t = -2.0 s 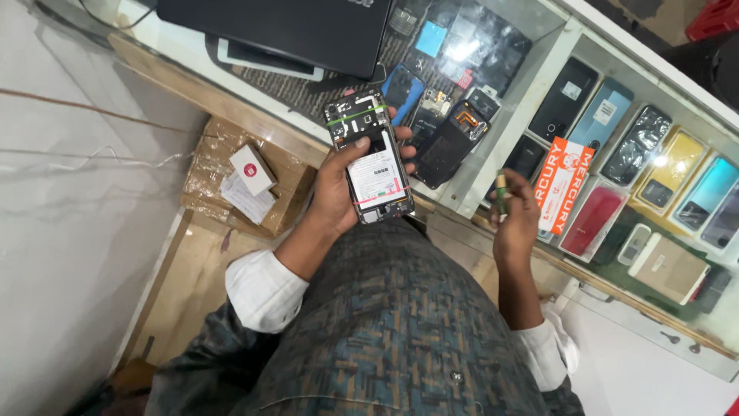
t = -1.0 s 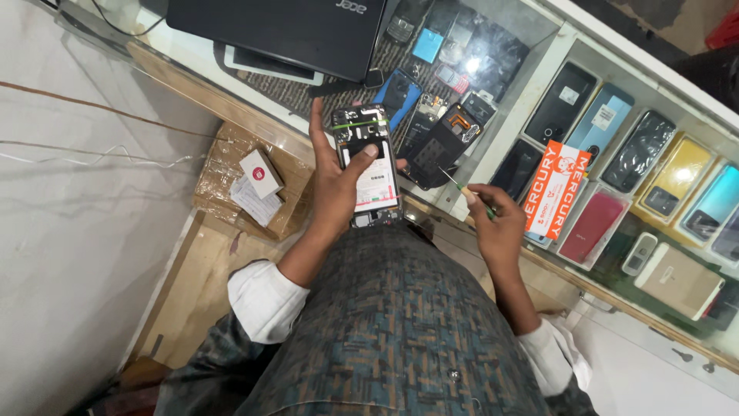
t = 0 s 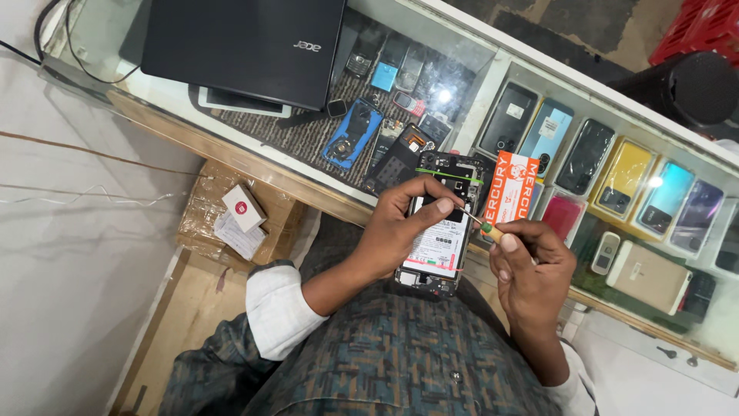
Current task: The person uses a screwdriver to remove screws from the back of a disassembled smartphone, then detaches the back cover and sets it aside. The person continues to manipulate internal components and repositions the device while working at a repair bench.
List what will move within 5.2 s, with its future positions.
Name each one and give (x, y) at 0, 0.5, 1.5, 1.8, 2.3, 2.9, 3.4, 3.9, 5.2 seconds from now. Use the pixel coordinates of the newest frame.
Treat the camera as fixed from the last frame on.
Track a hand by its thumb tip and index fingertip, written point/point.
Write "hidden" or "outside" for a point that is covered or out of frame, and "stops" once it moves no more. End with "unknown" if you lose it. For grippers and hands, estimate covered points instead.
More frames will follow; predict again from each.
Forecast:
opened smartphone with exposed battery: (439, 225) (437, 222) (436, 235) (439, 236) (452, 228) (456, 228) (454, 225) (451, 221) (445, 221)
green-handled screwdriver: (497, 236) (516, 251) (550, 269) (526, 264) (512, 262) (512, 266) (506, 258) (501, 254) (496, 249)
left hand: (449, 205)/(455, 207) (454, 215)/(457, 214) (449, 223)/(435, 158) (448, 210)/(464, 194) (454, 219)/(456, 210) (455, 228)/(460, 205) (450, 228)/(453, 204) (447, 224)/(449, 205) (444, 226)/(445, 208)
right hand: (509, 236)/(505, 227) (511, 251)/(524, 239) (551, 269)/(557, 264) (526, 267)/(542, 258) (508, 263)/(527, 257) (505, 268)/(524, 262) (499, 260)/(520, 255) (497, 252)/(512, 248) (488, 251)/(505, 250)

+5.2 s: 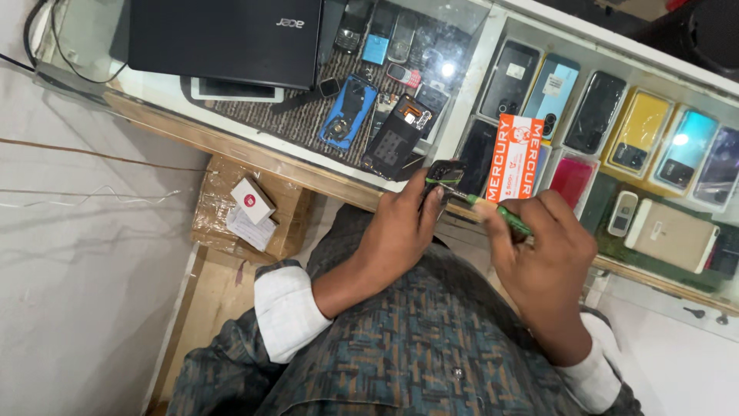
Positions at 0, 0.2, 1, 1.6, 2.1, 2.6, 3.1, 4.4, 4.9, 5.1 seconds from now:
opened smartphone with exposed battery: (441, 187) (440, 186) (349, 190) (311, 203) (327, 191) (370, 180) (403, 171) (427, 175) (443, 198) (447, 201)
green-handled screwdriver: (494, 210) (488, 212) (495, 163) (428, 161) (441, 158) (451, 161) (457, 158) (519, 163) (535, 183) (536, 186)
left hand: (441, 192)/(441, 174) (439, 190)/(437, 176) (339, 160)/(346, 139) (279, 185)/(321, 152) (310, 162)/(328, 145) (377, 143)/(384, 138) (410, 130)/(420, 136) (442, 156)/(447, 154) (463, 182)/(466, 178) (468, 187)/(471, 183)
right hand: (486, 212)/(504, 210) (479, 212)/(494, 210) (488, 158)/(490, 150) (421, 163)/(423, 153) (435, 159)/(436, 150) (451, 160)/(448, 153) (457, 157)/(455, 148) (531, 163)/(522, 151) (544, 186)/(539, 174) (546, 190)/(538, 179)

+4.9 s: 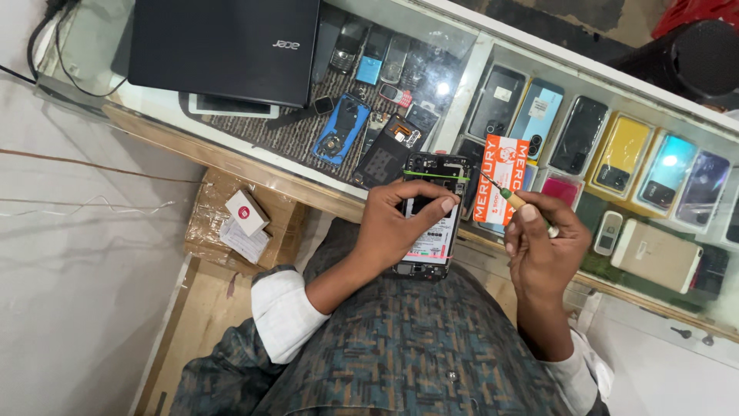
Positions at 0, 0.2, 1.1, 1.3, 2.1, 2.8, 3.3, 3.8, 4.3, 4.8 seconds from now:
green-handled screwdriver: (520, 205) (521, 208) (524, 209) (523, 208) (524, 209) (527, 210) (527, 214) (524, 217) (504, 199) (504, 197)
left hand: (449, 203)/(452, 198) (453, 208)/(457, 203) (458, 209)/(461, 205) (458, 211)/(461, 206) (458, 212)/(462, 208) (459, 213)/(462, 206) (462, 217)/(464, 209) (463, 221)/(465, 209) (456, 220)/(455, 210) (455, 219)/(454, 209)
right hand: (528, 208)/(523, 196) (530, 212)/(523, 201) (530, 212)/(529, 200) (529, 213)/(529, 200) (526, 215)/(530, 200) (521, 217)/(532, 204) (523, 220)/(534, 206) (523, 233)/(534, 216) (498, 215)/(530, 217) (501, 213)/(528, 209)

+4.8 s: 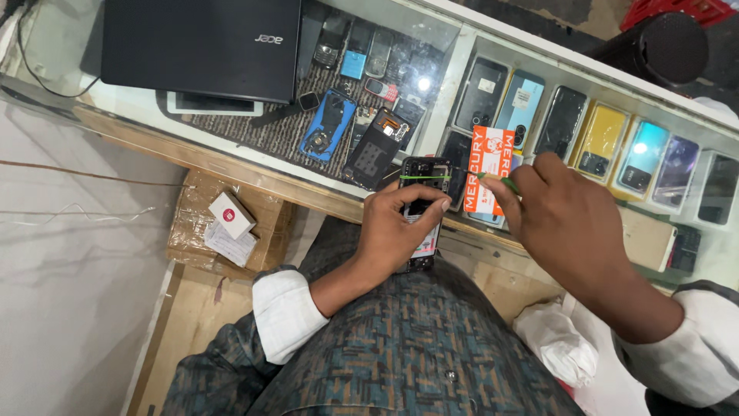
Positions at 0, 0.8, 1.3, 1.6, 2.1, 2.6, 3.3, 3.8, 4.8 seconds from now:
opened smartphone with exposed battery: (423, 213) (423, 215) (422, 215) (422, 216) (417, 216) (418, 218) (417, 241) (413, 244) (418, 236)
green-handled screwdriver: (492, 179) (493, 177) (490, 174) (489, 173) (484, 171) (510, 177) (499, 246) (487, 255) (494, 253)
left hand: (445, 204)/(443, 195) (448, 201)/(446, 194) (446, 199)/(444, 192) (445, 200)/(443, 194) (441, 199)/(439, 193) (438, 199)/(439, 194) (419, 213)/(426, 215) (417, 225)/(422, 223) (431, 229)/(431, 221)
right hand: (489, 195)/(516, 191) (485, 192)/(501, 179) (485, 188)/(501, 176) (484, 184)/(494, 175) (479, 180)/(489, 173) (503, 187)/(515, 175) (488, 246)/(508, 237) (474, 257)/(497, 243) (489, 251)/(498, 242)

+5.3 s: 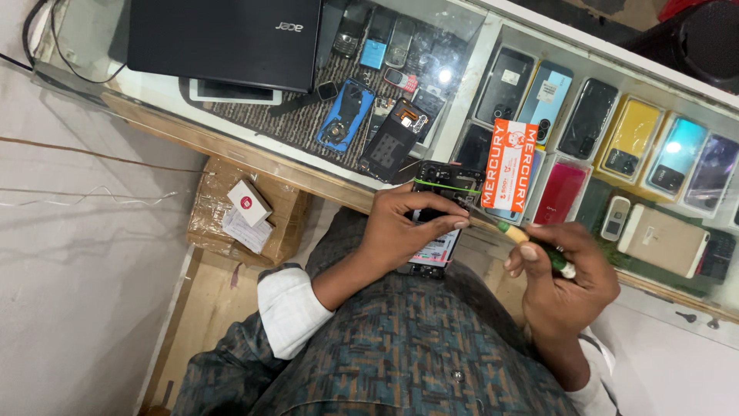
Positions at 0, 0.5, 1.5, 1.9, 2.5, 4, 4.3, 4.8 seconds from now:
opened smartphone with exposed battery: (441, 220) (449, 211) (462, 203) (457, 209) (449, 205) (438, 207) (439, 210) (419, 196)
green-handled screwdriver: (524, 239) (513, 228) (514, 212) (505, 200) (499, 178) hidden hidden (515, 181)
left hand: (463, 222)/(462, 210) (470, 221)/(472, 207) (481, 222)/(483, 209) (481, 220)/(480, 206) (476, 212)/(474, 199) (465, 203)/(462, 190) (465, 203)/(464, 194) (437, 178)/(434, 176)
right hand: (525, 239)/(532, 230) (514, 226)/(529, 220) (510, 228)/(526, 212) (501, 225)/(526, 206) (488, 200)/(519, 190) (477, 202)/(480, 170) (467, 194)/(483, 164) (506, 188)/(521, 173)

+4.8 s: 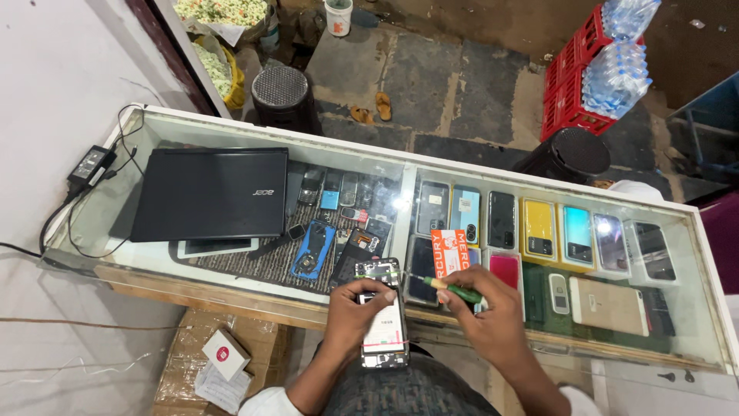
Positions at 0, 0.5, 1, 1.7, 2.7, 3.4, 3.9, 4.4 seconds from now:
opened smartphone with exposed battery: (382, 314) (395, 316) (390, 314) (392, 315) (401, 313) stops
green-handled screwdriver: (445, 287) (444, 306) (447, 306) (449, 303) (512, 299) (478, 312) (462, 314) (457, 314)
left hand: (393, 296)/(391, 295) (404, 295)/(404, 295) (399, 291)/(399, 291) (404, 298)/(404, 286) (378, 278)/(419, 261) (412, 291)/(428, 278) (407, 288)/(424, 275) (412, 293)/(426, 280)
right hand: (440, 293)/(447, 279) (440, 308)/(443, 302) (441, 309)/(443, 302) (448, 305)/(447, 297) (520, 303)/(515, 291) (479, 314)/(485, 304) (461, 315)/(466, 308) (455, 317)/(461, 307)

